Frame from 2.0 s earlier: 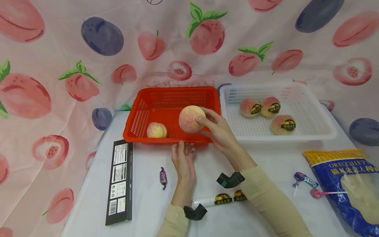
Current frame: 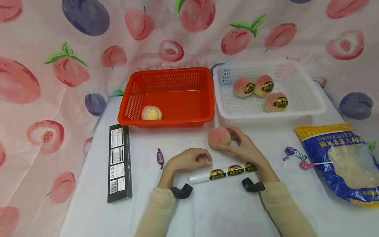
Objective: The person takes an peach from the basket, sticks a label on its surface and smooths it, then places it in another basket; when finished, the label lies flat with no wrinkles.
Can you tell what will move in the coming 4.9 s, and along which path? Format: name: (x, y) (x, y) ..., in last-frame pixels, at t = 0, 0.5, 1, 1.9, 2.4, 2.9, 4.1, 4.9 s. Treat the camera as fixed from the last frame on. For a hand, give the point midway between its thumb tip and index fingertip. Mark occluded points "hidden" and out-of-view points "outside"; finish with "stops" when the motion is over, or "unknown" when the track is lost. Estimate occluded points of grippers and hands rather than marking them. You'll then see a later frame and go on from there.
white label backing strip: (223, 174) (222, 169) (216, 163) (215, 164) (216, 165) (215, 167) stops
black and yellow label: (217, 174) (214, 169) (209, 162) (209, 164) (207, 164) (205, 166) (209, 153) (219, 142)
left hand: (211, 161) (211, 168) (207, 162) (208, 162) (209, 160) (206, 162) (210, 150) (217, 138)
right hand: (225, 137) (229, 139) (224, 159) (219, 162) (219, 163) (218, 163) (218, 148) (223, 144)

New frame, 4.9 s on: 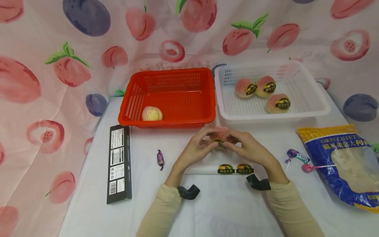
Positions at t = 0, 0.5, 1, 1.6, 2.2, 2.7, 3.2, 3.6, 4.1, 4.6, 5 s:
right hand: (224, 145) (227, 138) (227, 137) (226, 133) (227, 135) (227, 137) (228, 138) stops

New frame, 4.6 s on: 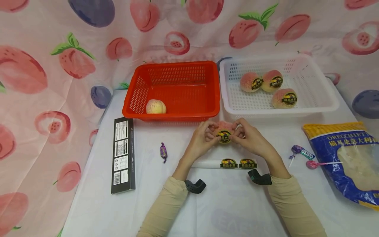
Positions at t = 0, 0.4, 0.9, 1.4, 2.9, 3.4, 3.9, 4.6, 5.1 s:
pink and yellow peach: (224, 132) (224, 133) (224, 132) (223, 132) (224, 132) (225, 132) (227, 131) (243, 98) (258, 91)
black and yellow label: (224, 136) (224, 135) (224, 135) (223, 134) (228, 135) (229, 136) (230, 134) (246, 101) (263, 93)
left hand: (220, 133) (222, 133) (222, 133) (222, 132) (226, 128) (228, 128) (230, 127) (247, 93) (264, 86)
right hand: (232, 133) (232, 135) (233, 136) (231, 135) (297, 107) (297, 107) (298, 107) (301, 109) (302, 109)

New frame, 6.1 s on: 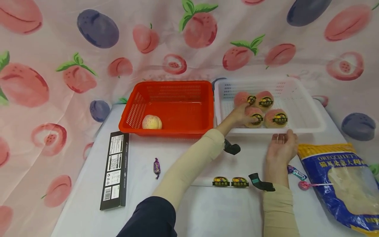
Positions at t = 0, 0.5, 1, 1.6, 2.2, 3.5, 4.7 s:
pink and yellow peach: (152, 123) (152, 123) (152, 123) (152, 123) (152, 123) (151, 113) (203, 124)
left hand: (254, 111) (212, 126) (173, 135) (176, 132) stops
right hand: (292, 129) (297, 127) (228, 110) (171, 96) (156, 110) (152, 109) (209, 124)

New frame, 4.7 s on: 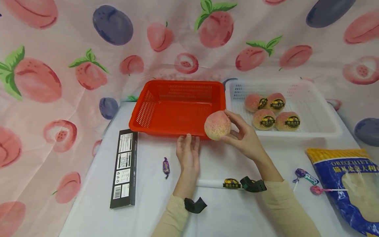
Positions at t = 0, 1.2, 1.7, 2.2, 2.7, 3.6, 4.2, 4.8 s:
pink and yellow peach: (217, 126) (232, 155) stops
white label backing strip: (221, 184) (221, 184) (222, 183) (219, 178) (220, 182) (219, 191) stops
black and yellow label: (232, 184) (232, 184) (232, 184) (225, 178) (228, 184) (227, 166) (229, 157) (229, 154)
left hand: (189, 134) (229, 167) (229, 179) (223, 177) (225, 181) (224, 162) (228, 151) (228, 147)
right hand: (224, 126) (234, 156) (239, 148) (237, 171) (236, 181) (237, 166) (235, 155) (237, 152)

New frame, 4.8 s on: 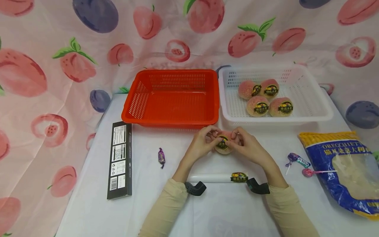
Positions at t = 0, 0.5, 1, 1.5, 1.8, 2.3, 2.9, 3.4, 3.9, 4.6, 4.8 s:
pink and yellow peach: (224, 143) (226, 142) (225, 141) (225, 141) (226, 141) (226, 143) (226, 142) (232, 139) (239, 112) (243, 94) (244, 92)
black and yellow label: (222, 143) (224, 142) (225, 140) (224, 140) (225, 142) (221, 143) (221, 143) (226, 139) (230, 113) (237, 93) (240, 90)
left hand: (222, 136) (222, 137) (221, 136) (219, 134) (217, 135) (226, 139) (229, 138) (236, 135) (240, 107) (246, 86) (246, 84)
right hand: (231, 141) (232, 139) (233, 134) (233, 136) (243, 130) (293, 117) (298, 117) stops

